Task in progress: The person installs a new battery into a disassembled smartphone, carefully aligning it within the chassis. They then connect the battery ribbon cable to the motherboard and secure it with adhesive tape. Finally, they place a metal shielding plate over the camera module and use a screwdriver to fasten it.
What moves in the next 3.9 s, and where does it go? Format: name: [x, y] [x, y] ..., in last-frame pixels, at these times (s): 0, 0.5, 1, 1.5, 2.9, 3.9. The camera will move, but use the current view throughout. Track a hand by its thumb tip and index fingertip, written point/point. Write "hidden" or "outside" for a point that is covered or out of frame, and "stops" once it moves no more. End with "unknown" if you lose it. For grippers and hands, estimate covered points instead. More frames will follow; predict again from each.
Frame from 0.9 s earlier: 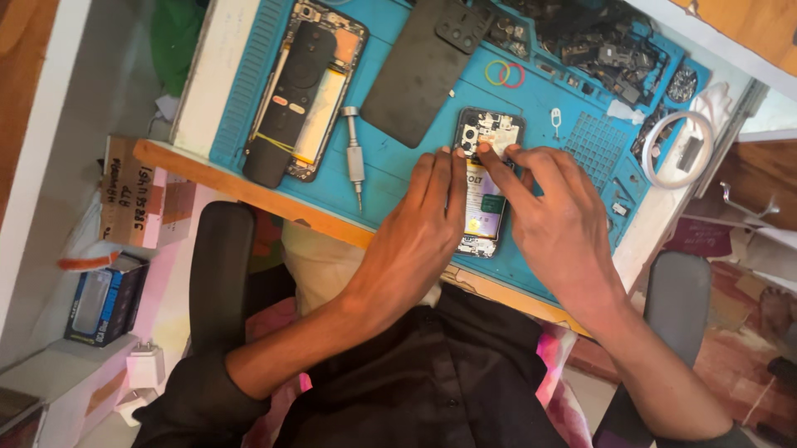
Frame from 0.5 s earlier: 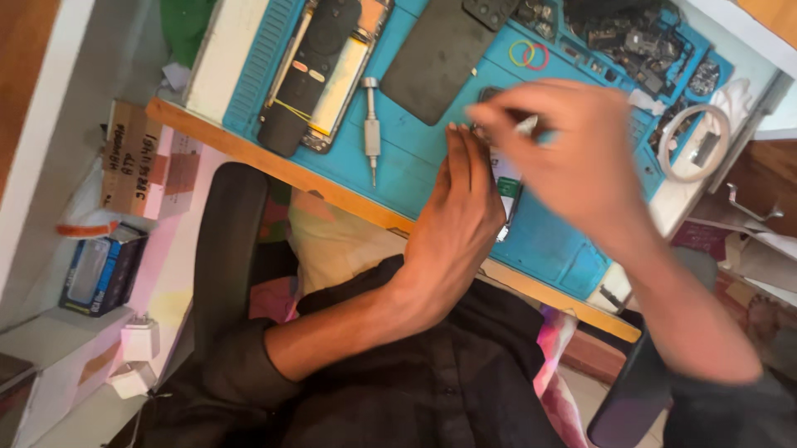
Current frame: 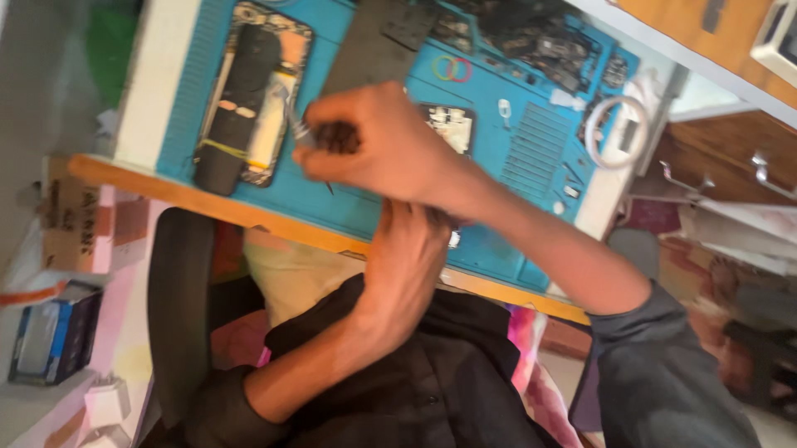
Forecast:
silver precision screwdriver: [309, 144] [582, 128] [565, 134] [524, 127] [477, 127] [478, 130]
left hand: [433, 227]/[419, 198] [455, 201]/[405, 142] [457, 201]/[405, 144] [445, 185]/[407, 140] [426, 174]/[418, 145] [419, 177]/[415, 144]
right hand: [312, 157]/[337, 143] [568, 130]/[646, 85] [559, 138]/[619, 97] [514, 132]/[562, 81] [465, 134]/[507, 74] [464, 139]/[519, 72]

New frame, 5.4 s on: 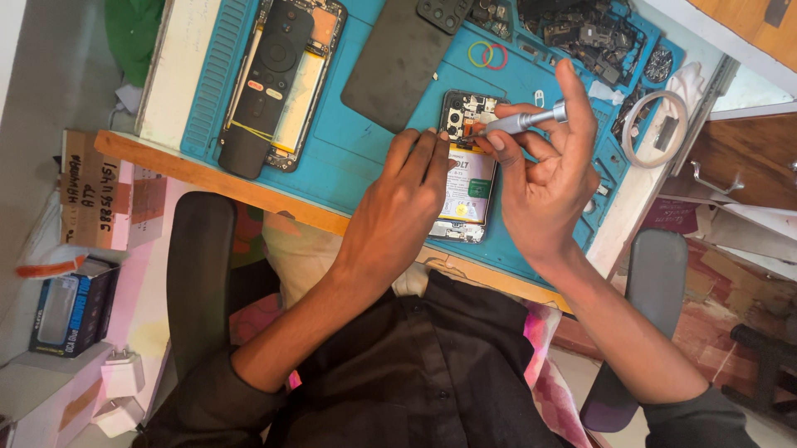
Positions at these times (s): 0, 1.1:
silver precision screwdriver: [513, 123] [482, 127]
right hand: [496, 135]/[562, 82] [491, 136]/[483, 92]

